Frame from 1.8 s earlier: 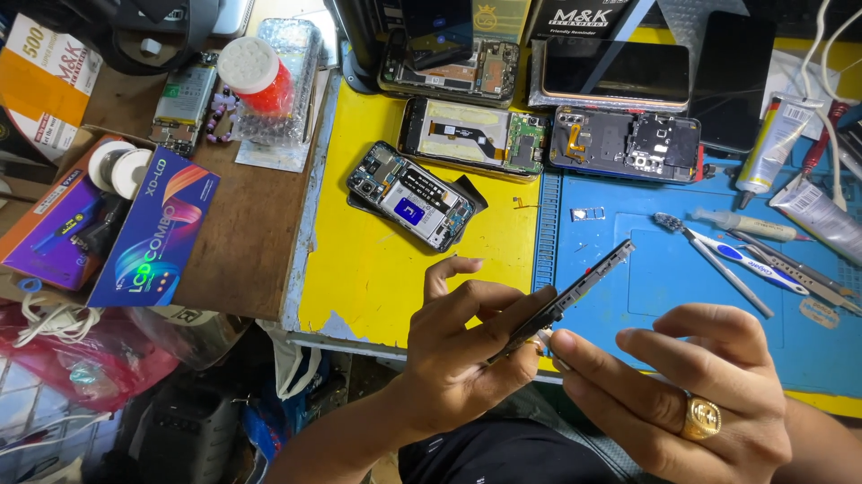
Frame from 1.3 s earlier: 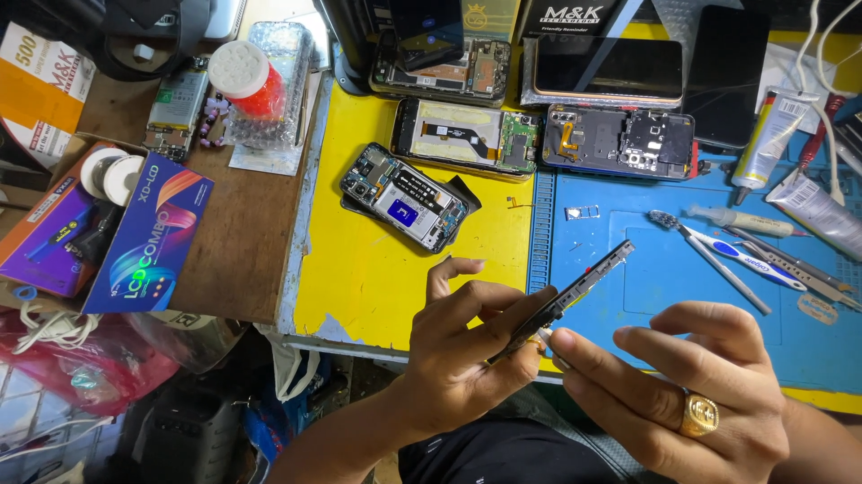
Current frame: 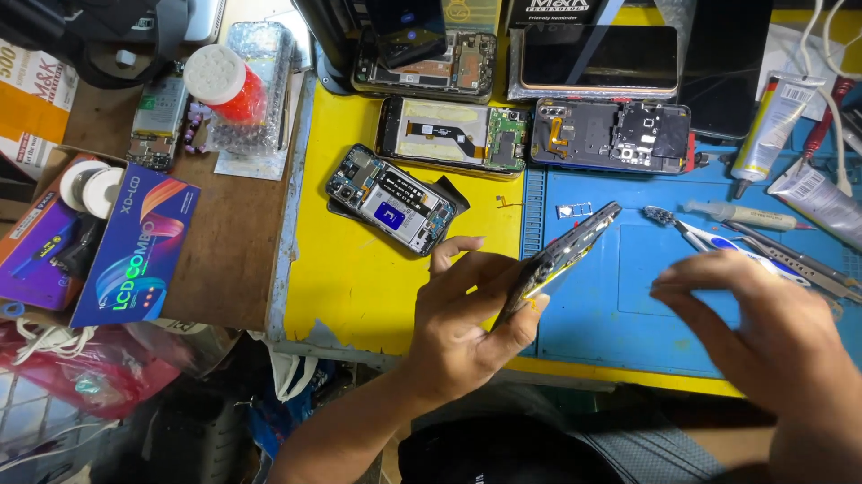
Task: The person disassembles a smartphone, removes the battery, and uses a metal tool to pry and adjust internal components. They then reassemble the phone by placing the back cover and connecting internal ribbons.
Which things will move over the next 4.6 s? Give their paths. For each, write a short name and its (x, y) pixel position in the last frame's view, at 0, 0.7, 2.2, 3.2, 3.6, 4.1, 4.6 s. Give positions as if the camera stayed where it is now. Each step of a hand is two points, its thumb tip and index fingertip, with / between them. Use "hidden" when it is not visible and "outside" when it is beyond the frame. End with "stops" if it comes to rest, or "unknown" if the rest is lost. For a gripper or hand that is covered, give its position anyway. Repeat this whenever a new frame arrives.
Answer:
opened smartphone with silver battery: (559, 262) (681, 262) (681, 278) (703, 247) (706, 247) stops
left hand: (542, 301)/(540, 283) (676, 262)/(676, 252) (654, 261)/(654, 247) (665, 272)/(670, 251) (666, 276)/(672, 254) (667, 276)/(673, 253) (673, 282)/(678, 256)
right hand: (666, 302)/(674, 290) (699, 270)/(709, 235) (685, 308)/(691, 275) (663, 280)/(680, 265) (668, 289)/(683, 276) (670, 288)/(681, 278) (674, 279)/(690, 277)

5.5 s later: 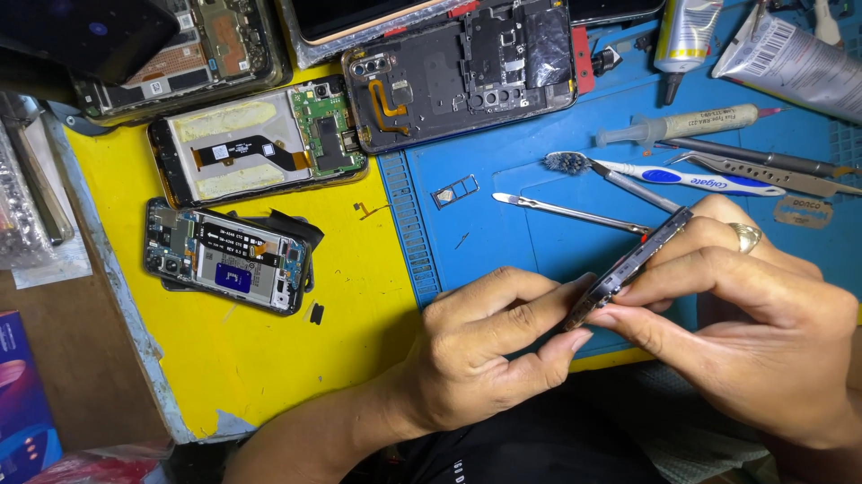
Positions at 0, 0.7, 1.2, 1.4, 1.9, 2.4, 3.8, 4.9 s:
opened smartphone with silver battery: (628, 266) (576, 264) (564, 287) (542, 296) (553, 320) (555, 325) (575, 285) (573, 294)
left hand: (582, 327)/(585, 282) (532, 289)/(541, 265) (546, 301)/(545, 281) (557, 311)/(551, 284) (567, 327)/(558, 297) (569, 330)/(563, 300) (552, 300)/(549, 289) (548, 299)/(540, 303)
right hand: (586, 318)/(617, 295) (660, 259)/(701, 197) (584, 309)/(572, 267) (568, 324)/(557, 290) (579, 332)/(549, 314) (582, 332)/(550, 324) (583, 292)/(572, 278) (582, 292)/(581, 282)

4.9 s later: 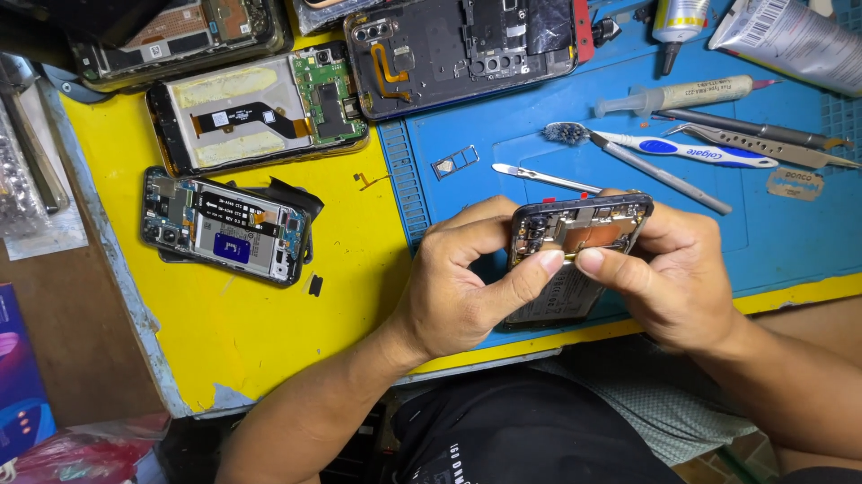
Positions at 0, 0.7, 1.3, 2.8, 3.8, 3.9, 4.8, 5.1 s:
opened smartphone with silver battery: (574, 255) (575, 249) (583, 235) (600, 291) (549, 195) (527, 210) (509, 277) (515, 270)
flat metal pry tool: (552, 180) (552, 180) (552, 180) (552, 180) hidden hidden (566, 158) (569, 156)
left hand: (551, 253)/(542, 260) (558, 259)/(561, 230) (553, 255)/(557, 233) (552, 268)/(558, 226) (532, 261)/(528, 208) (535, 283)/(549, 235) (523, 268)/(552, 234) (523, 266)/(527, 231)
right hand: (582, 257)/(581, 247) (593, 234)/(583, 215) (605, 211)/(597, 199) (573, 230)/(529, 312) (613, 221)/(606, 230) (574, 253)/(566, 262) (616, 205)/(599, 173) (632, 191)/(606, 160)

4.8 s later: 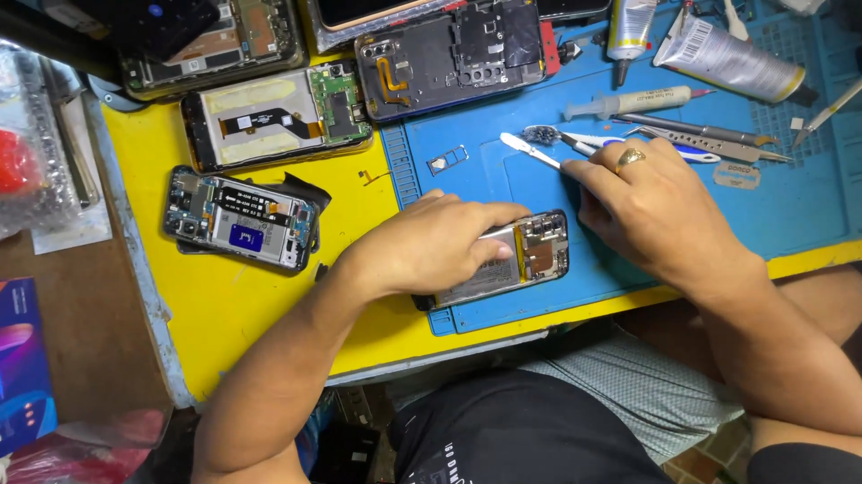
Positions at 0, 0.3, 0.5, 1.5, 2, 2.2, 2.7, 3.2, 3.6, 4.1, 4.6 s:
dark phone back cover with orange ribbon: (448, 62) (448, 62) (448, 62) (455, 62) (508, 102) (541, 84) (567, 80) (557, 88) (541, 103) (488, 134) (406, 182)
black motherboard cover plate with foil flap: (494, 47) (494, 47) (494, 47) (494, 47) (559, 105) (592, 95) (617, 96) (607, 104) (590, 121) (528, 166) (415, 238)
flat metal pry tool: (541, 156) (544, 154) (581, 143) hidden hidden hidden hidden hidden (633, 85) stops
small SIM card tray: (447, 160) (447, 160) (447, 160) (447, 160) (447, 160) (447, 160) (453, 157) hidden hidden hidden (446, 136)
left hand: (507, 246)/(532, 220) (508, 248)/(510, 220) (508, 251)/(506, 224) (471, 185)/(462, 164) (440, 181)/(429, 194) (456, 206)/(448, 207) (434, 193)/(442, 200) (428, 161)/(438, 167) (458, 157)/(451, 153) (458, 163)/(472, 178) (374, 168)/(335, 211)
right hand: (587, 196)/(570, 168) (599, 184)/(575, 156) (618, 180)/(604, 147) (523, 113)/outside (560, 173)/(577, 53) (579, 168)/(621, 45) (591, 160)/(650, 42) (583, 167)/(639, 60) (570, 186)/(623, 77) (532, 245)/(587, 120) (501, 314)/(471, 232)

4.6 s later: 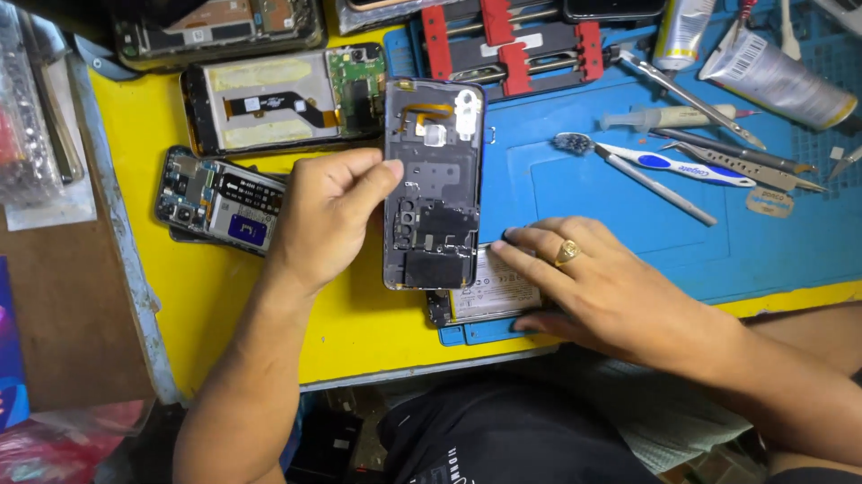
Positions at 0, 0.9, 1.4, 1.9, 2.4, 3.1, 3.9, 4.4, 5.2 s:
opened smartphone with silver battery: (509, 282) (527, 264) (535, 255) (540, 268) (536, 267) (536, 276) stops
dark phone back cover with orange ribbon: (432, 184) (424, 213) (427, 218) (445, 262) (440, 265) (455, 270) stops
black motherboard cover plate with foil flap: (435, 243) (415, 269) (419, 274) (440, 309) (449, 310) (440, 305) (517, 257) (531, 222) (536, 222)
left hand: (399, 166)/(355, 210) (396, 187)/(360, 229) (400, 192)/(370, 235) (420, 250)/(392, 285) (421, 275)/(412, 275) (415, 312)/(424, 271) (483, 272)/(477, 239) (490, 197)/(471, 216) (501, 225)/(494, 232)
right hand: (518, 328)/(496, 242) (548, 296)/(487, 259) (539, 292)/(490, 271) (579, 304)/(537, 295) (578, 307)/(541, 291) (579, 327)/(535, 306) (540, 281)/(528, 238) (569, 245)/(548, 221) (577, 254)/(547, 216)

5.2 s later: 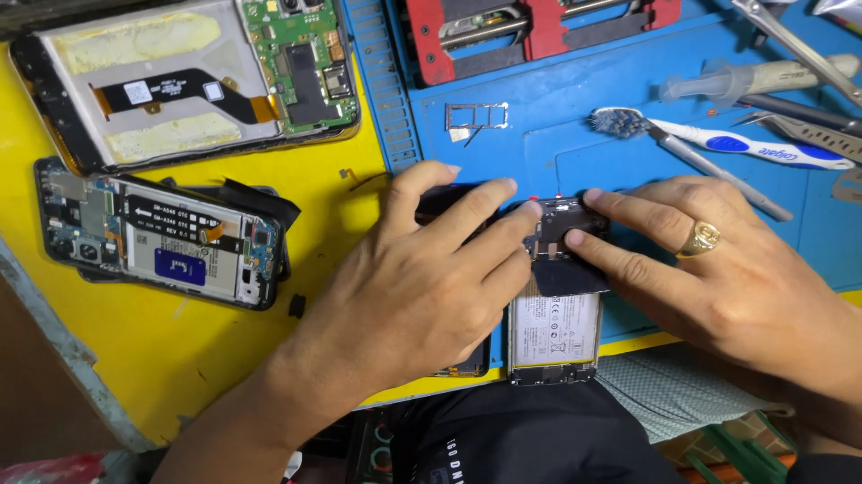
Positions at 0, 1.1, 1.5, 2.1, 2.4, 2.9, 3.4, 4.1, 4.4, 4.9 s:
black motherboard cover plate with foil flap: (566, 245) (579, 248) (579, 252) (574, 255) (576, 251) (578, 256) (594, 194) (553, 160) (553, 169) (577, 204)
left hand: (521, 260)/(509, 260) (539, 250)/(555, 236) (524, 262)/(569, 237) (523, 264)/(561, 242) (524, 289)/(565, 240) (535, 261)/(566, 235) (544, 210)/(544, 200) (512, 207)/(505, 193) (515, 218)/(505, 203) (541, 250)/(533, 240)
right hand: (615, 275)/(578, 229) (661, 239)/(623, 208) (638, 216)/(617, 196) (628, 291)/(587, 215) (616, 274)/(601, 240) (632, 283)/(617, 242) (681, 160)/(679, 153) (582, 228)/(575, 202) (593, 234)/(586, 201) (622, 245)/(617, 208)

